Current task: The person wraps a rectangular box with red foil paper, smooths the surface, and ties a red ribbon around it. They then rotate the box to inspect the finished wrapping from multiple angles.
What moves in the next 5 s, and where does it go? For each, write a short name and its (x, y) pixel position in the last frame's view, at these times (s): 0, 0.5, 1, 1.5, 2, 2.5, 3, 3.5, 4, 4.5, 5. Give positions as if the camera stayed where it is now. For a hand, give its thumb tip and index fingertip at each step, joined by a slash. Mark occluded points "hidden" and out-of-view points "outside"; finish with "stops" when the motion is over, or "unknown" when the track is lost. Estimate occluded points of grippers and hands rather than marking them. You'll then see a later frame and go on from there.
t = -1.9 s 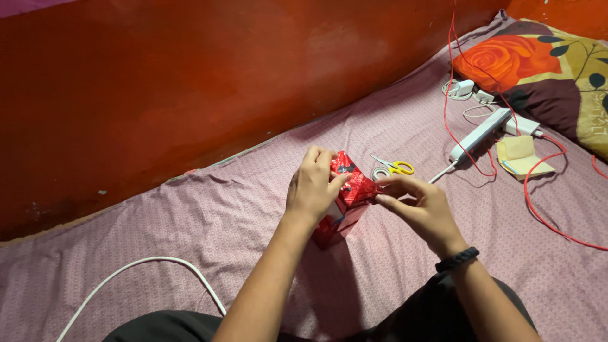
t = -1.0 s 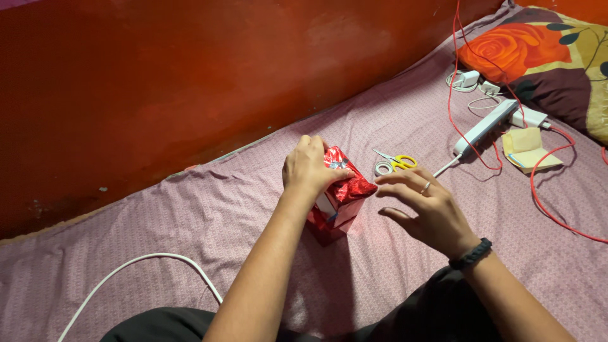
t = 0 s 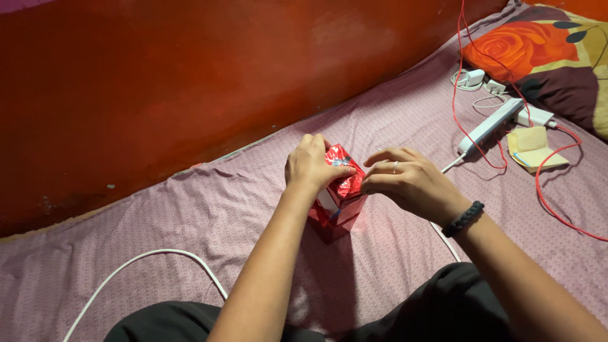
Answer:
left hand: (353, 174)/(325, 149) (353, 174)/(326, 148) (346, 170)/(330, 150) (354, 195)/(329, 145) (352, 190)/(328, 149) (343, 182)/(323, 146) (348, 194)/(324, 144) (342, 199)/(325, 147) (342, 185)/(318, 152) (338, 182)/(321, 156) (337, 181)/(323, 157)
right hand: (372, 193)/(362, 189) (371, 189)/(358, 185) (362, 181)/(354, 179) (355, 177)/(348, 170) (360, 154)/(347, 148) (358, 175)/(351, 162) (372, 172)/(362, 167) (356, 176)/(356, 170) (353, 176)/(352, 174) (354, 179)/(351, 176) (346, 184)/(346, 176)

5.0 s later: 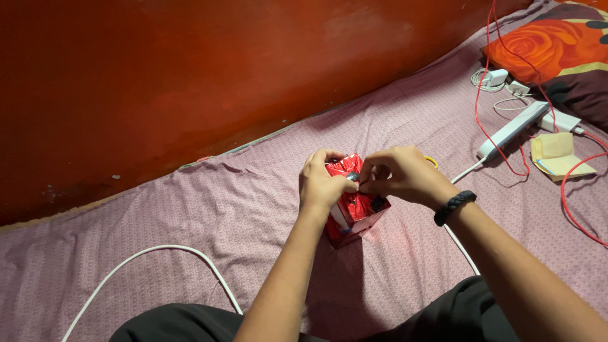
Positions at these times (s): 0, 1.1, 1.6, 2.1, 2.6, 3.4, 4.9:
left hand: (354, 185)/(340, 159) (363, 199)/(343, 160) (358, 193)/(340, 156) (353, 188)/(341, 151) (351, 187)/(342, 151) (355, 186)/(343, 151) (354, 160)/(336, 141)
right hand: (365, 189)/(365, 180) (370, 176)/(374, 182) (362, 176)/(371, 174) (357, 179)/(357, 174) (361, 164)/(361, 162) (366, 183)/(360, 178) (375, 186)/(365, 167)

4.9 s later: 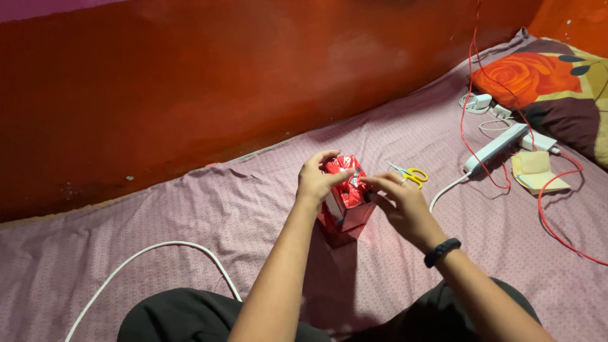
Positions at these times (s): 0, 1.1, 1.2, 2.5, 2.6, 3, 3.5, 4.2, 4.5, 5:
left hand: (352, 174)/(336, 155) (361, 187)/(368, 177) (360, 190)/(367, 176) (352, 172)/(339, 166) (355, 173)/(342, 166) (357, 190)/(360, 182) (362, 201)/(356, 188) (363, 193)/(351, 188) (357, 198)/(350, 185) (349, 187)/(342, 178)
right hand: (372, 197)/(362, 180) (378, 175)/(371, 177) (378, 174)/(371, 176) (364, 187)/(366, 172) (366, 185)/(364, 176) (375, 177)/(371, 175) (366, 181)/(368, 182) (362, 187)/(365, 171) (360, 184)/(361, 181) (358, 182)/(356, 183)

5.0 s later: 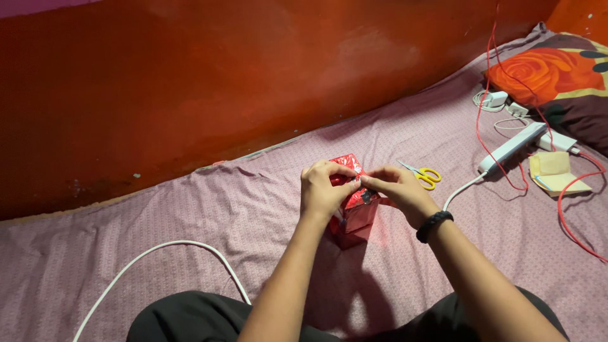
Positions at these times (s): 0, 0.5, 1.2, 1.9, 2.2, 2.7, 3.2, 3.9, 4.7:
left hand: (357, 184)/(351, 174) (366, 175)/(360, 169) (364, 184)/(320, 156) (363, 181)/(325, 157) (375, 183)/(323, 156) (374, 187)/(330, 157) (377, 186)/(331, 160) (351, 159)/(335, 155) (371, 204)/(334, 156)
right hand: (367, 178)/(365, 180) (395, 168)/(375, 177) (388, 182)/(376, 175) (381, 191)/(376, 178) (379, 192)/(382, 187) (374, 193)/(376, 188) (379, 191)/(379, 186) (391, 193)/(388, 191) (368, 181)/(368, 181)

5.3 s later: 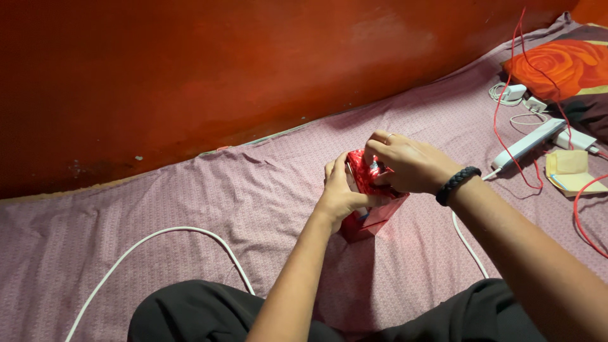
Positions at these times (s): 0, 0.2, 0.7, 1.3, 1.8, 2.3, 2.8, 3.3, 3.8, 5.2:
red foil-wrapped gift box: (371, 197) (366, 195) (366, 193) (371, 196) (372, 194) (368, 189) (352, 189) (358, 205) (355, 200) (368, 199)
left hand: (382, 204)/(350, 152) (381, 201)/(346, 148) (374, 181)/(344, 152) (364, 165)/(353, 154) (380, 182)/(351, 154) (377, 178)/(332, 147) (353, 175)/(328, 149) (331, 160)/(316, 166) (329, 149)/(334, 160) (342, 176)/(327, 173)
right hand: (376, 183)/(372, 166) (370, 172)/(373, 161) (388, 190)/(385, 178) (395, 197)/(393, 182) (395, 196)/(388, 185) (398, 187)/(398, 168) (376, 193)/(371, 174) (374, 172)/(360, 170) (371, 171)/(357, 170) (378, 179)/(391, 168)

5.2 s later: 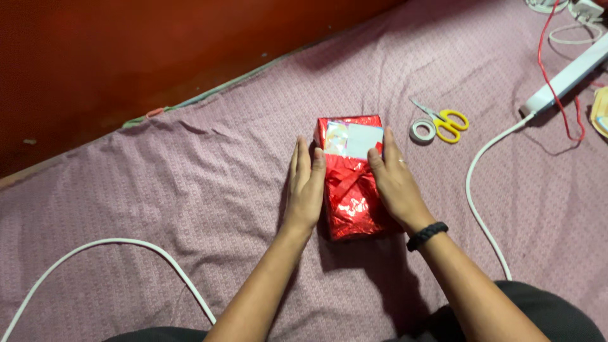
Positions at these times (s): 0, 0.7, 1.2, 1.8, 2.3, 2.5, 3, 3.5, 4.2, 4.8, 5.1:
red foil-wrapped gift box: (356, 178) (348, 176) (343, 183) (339, 180) (333, 187) (330, 186) (337, 185) (340, 186) (355, 189) (340, 172) (339, 157)
left hand: (319, 152)/(300, 137) (305, 163)/(304, 144) (317, 161)/(298, 126) (333, 161)/(306, 132) (326, 159)/(295, 127) (306, 147)/(292, 121) (317, 145)/(302, 126) (313, 162)/(305, 141) (345, 167)/(331, 127) (290, 147)/(294, 138) (273, 149)/(292, 133)
right hand: (372, 150)/(390, 126) (393, 143)/(348, 145) (368, 156)/(384, 125) (368, 150)/(365, 145) (355, 156)/(362, 150) (362, 151)/(361, 147) (364, 149)/(364, 152) (367, 149)/(362, 153) (359, 155)/(367, 121) (386, 135)/(361, 147) (386, 133)/(362, 115)

